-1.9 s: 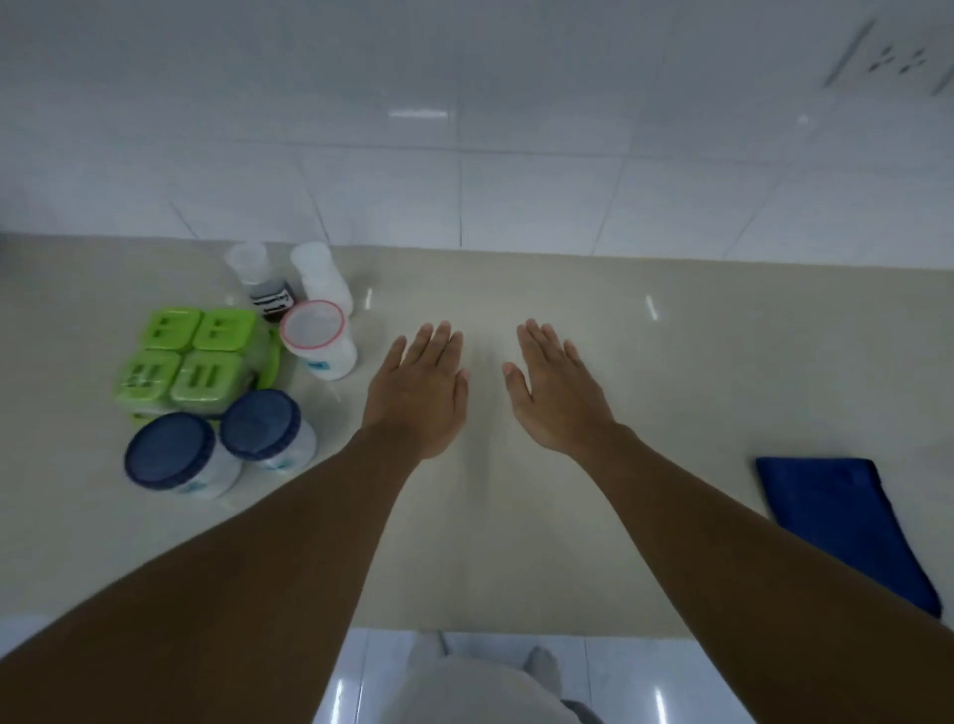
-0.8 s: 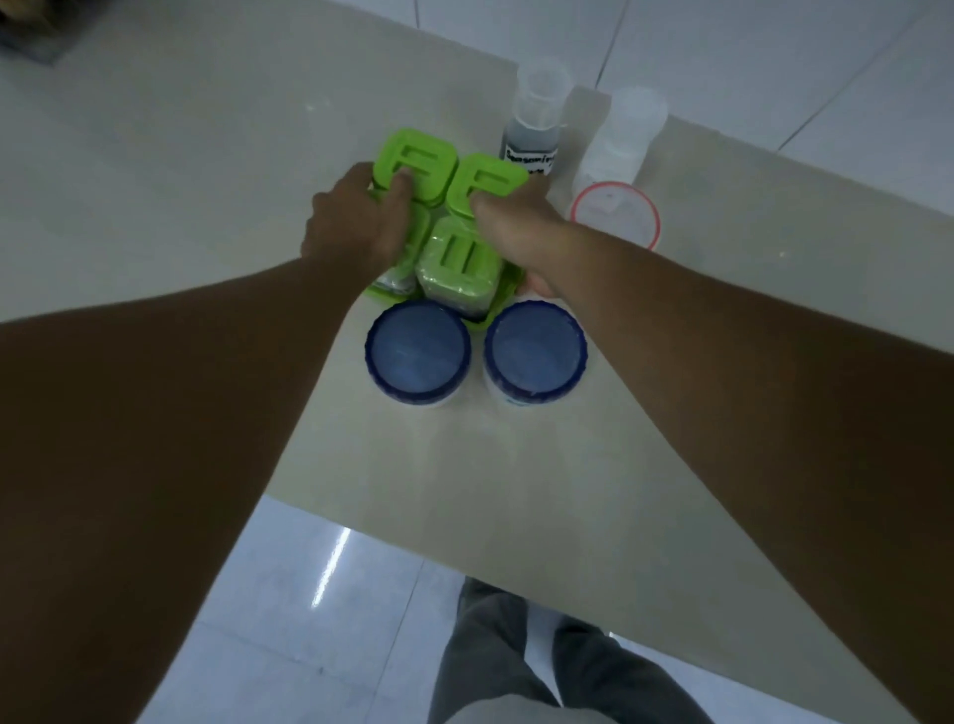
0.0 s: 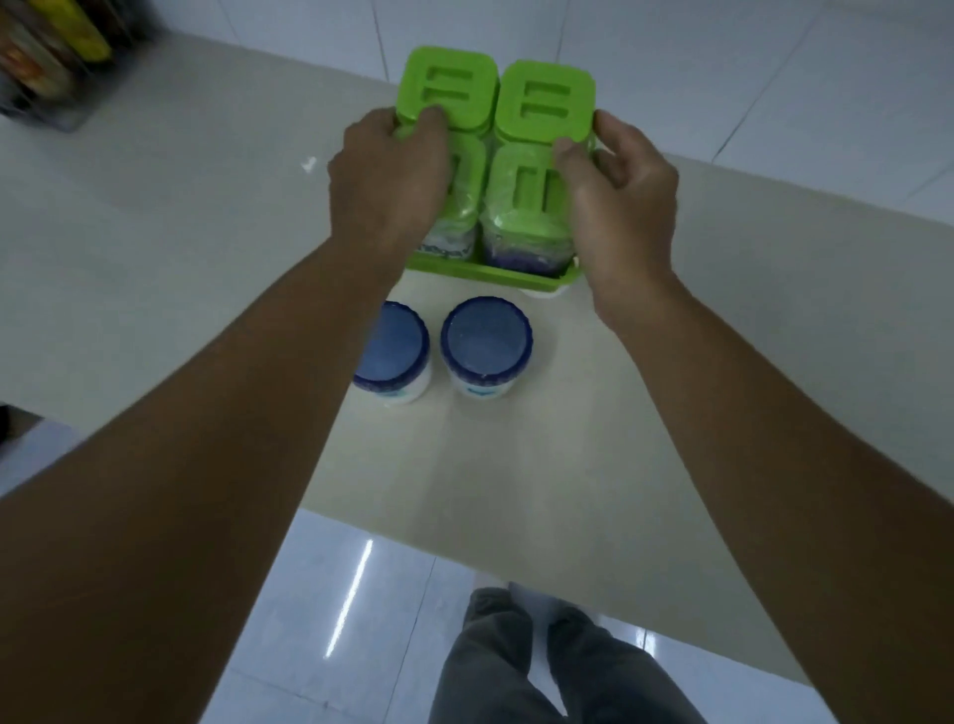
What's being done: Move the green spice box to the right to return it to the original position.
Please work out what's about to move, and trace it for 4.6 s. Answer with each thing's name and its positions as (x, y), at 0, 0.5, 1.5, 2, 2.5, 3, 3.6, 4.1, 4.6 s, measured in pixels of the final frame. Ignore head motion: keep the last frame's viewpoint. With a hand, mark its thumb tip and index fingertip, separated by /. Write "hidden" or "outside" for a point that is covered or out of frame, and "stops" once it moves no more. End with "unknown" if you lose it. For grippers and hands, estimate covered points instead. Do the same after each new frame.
green spice box with four containers: (489, 161) (754, 272) (715, 174) (716, 172) (709, 165) (704, 166) (689, 162) stops
left hand: (431, 107)/(441, 136) (760, 252)/(678, 206) (705, 150)/(630, 140) (693, 190)/(655, 184) (691, 173)/(640, 182) (685, 176)/(616, 187) (674, 170)/(597, 183) (668, 185)/(608, 191) (660, 252)/(680, 177)
right hand: (560, 140)/(587, 115) (827, 280)/(839, 258) (773, 169)/(790, 159) (726, 252)/(763, 216) (720, 243)/(756, 204) (716, 244)/(750, 206) (701, 231)/(731, 196) (706, 234)/(747, 207) (669, 296)/(686, 251)

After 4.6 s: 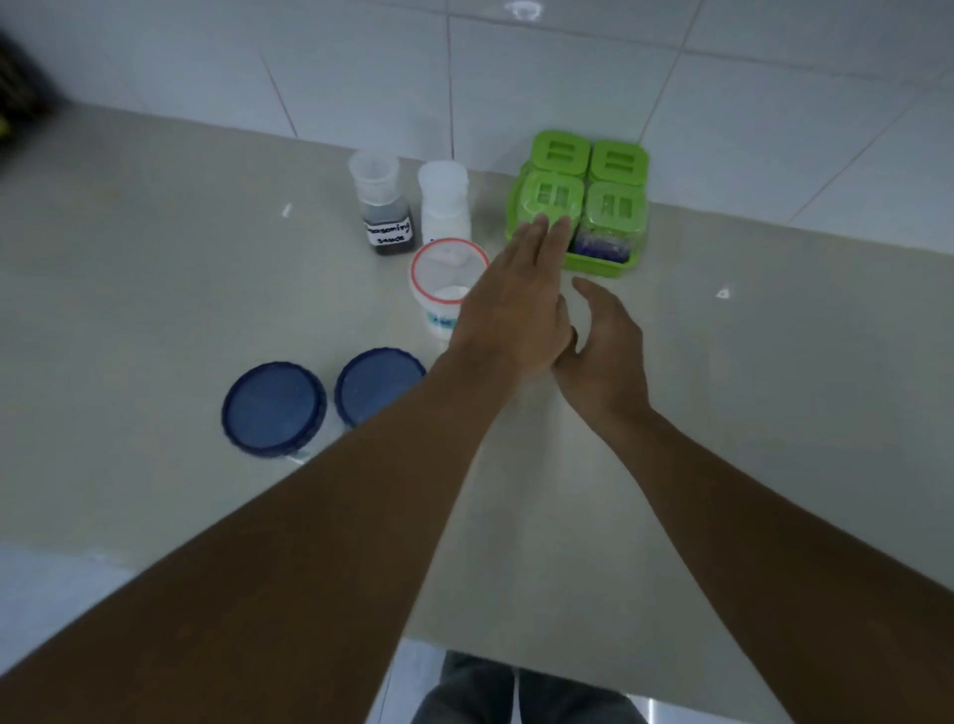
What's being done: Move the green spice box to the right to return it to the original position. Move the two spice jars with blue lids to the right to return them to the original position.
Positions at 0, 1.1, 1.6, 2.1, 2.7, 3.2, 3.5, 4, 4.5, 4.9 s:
blue-lidded jar labeled MSG: (280, 411) (383, 401) (633, 307) (715, 212) (713, 200) (713, 193) stops
blue-lidded jar labeled Sugar: (380, 387) (484, 379) (735, 362) (788, 329) (774, 297) (776, 287) (789, 270) (783, 215) stops
left hand: (542, 292)/(554, 218) (420, 432)/(408, 352) (656, 338)/(653, 269) (730, 242)/(743, 177) (707, 235)/(729, 167) (705, 226)/(730, 168) (695, 280)/(709, 246) (663, 338)/(659, 303) (659, 335)/(657, 303) (659, 330)/(656, 302)
right hand: (567, 331)/(580, 285) (472, 413)/(508, 336) (699, 386)/(766, 327) (761, 343)/(821, 297) (749, 310)/(807, 271) (751, 301)/(805, 260) (766, 280)/(826, 239) (763, 234)/(808, 180) (759, 243)/(807, 181) (760, 249)/(834, 175)

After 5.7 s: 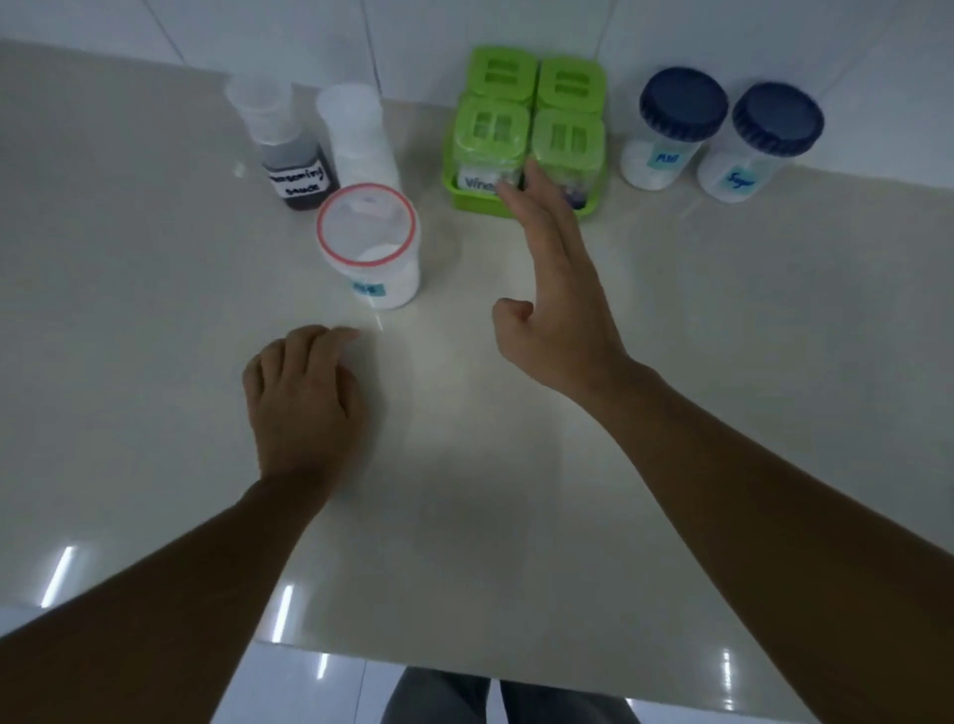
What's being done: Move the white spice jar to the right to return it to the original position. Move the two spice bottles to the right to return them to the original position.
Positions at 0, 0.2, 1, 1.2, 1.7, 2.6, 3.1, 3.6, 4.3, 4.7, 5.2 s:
white jar with red-rimmed lid: (370, 242) (370, 242) (412, 255) (523, 258) (819, 242) (846, 165) (851, 150) (840, 149) stops
clear bottle of dark seasoning sauce: (282, 143) (282, 143) (282, 143) (282, 143) (282, 143) (282, 143) (282, 143) (282, 143) (282, 143) (281, 136) (325, 158)
white salt bottle: (359, 137) (359, 137) (359, 137) (359, 137) (359, 137) (359, 137) (359, 137) (359, 137) (359, 137) (358, 147) (407, 167)
left hand: (329, 376)/(333, 335) (297, 344)/(284, 300) (312, 340)/(304, 287) (398, 323)/(398, 273) (661, 292)/(646, 239) (697, 268)/(674, 215) (698, 267)/(674, 215) (660, 275)/(636, 228) (332, 259)/(314, 237) (308, 152)/(253, 106) (338, 143)/(304, 115)
right hand: (513, 305)/(501, 191) (398, 307)/(407, 194) (395, 296)/(431, 212) (506, 301)/(559, 214) (773, 276)/(864, 205) (817, 201)/(873, 125) (813, 191)/(894, 107) (730, 258)/(746, 206) (408, 211)/(417, 136) (335, 156)/(380, 127) (392, 168)/(420, 120)

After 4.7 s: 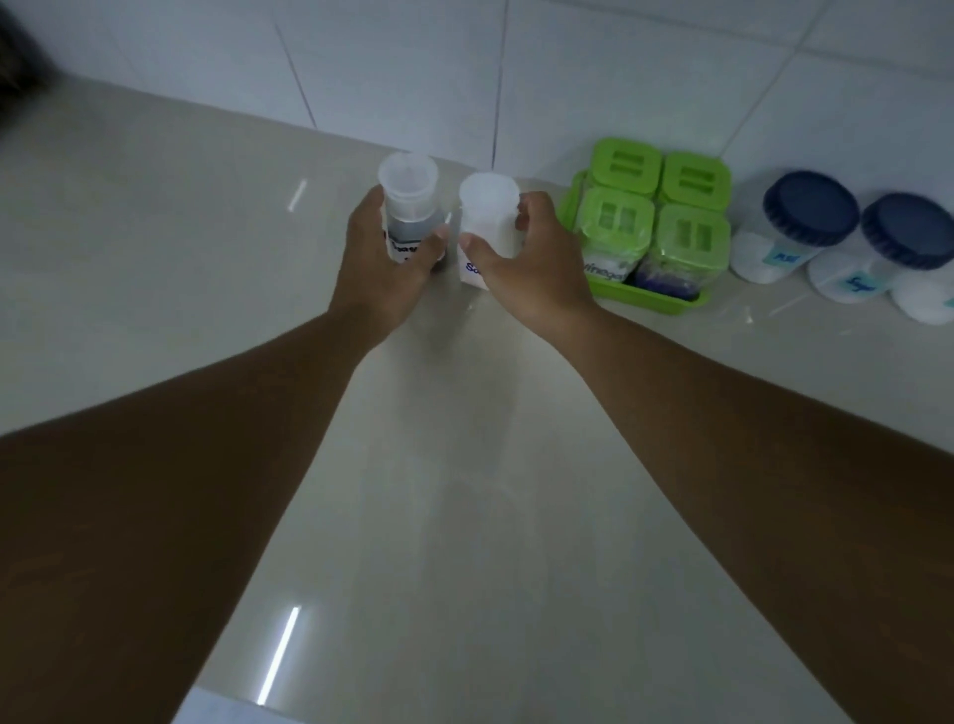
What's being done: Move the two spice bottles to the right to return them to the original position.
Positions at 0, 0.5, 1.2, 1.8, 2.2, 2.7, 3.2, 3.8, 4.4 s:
clear bottle of dark seasoning sauce: (411, 209) (451, 234) (842, 328) outside outside outside outside outside outside
white salt bottle: (486, 227) (539, 258) outside outside outside outside outside outside outside
left hand: (443, 231)/(394, 184) (477, 228)/(443, 196) (916, 325)/(869, 283) outside outside outside outside (952, 418)/(944, 382) (949, 415)/(946, 380)
right hand: (468, 238)/(510, 210) (532, 260)/(566, 218) outside outside outside outside outside outside outside

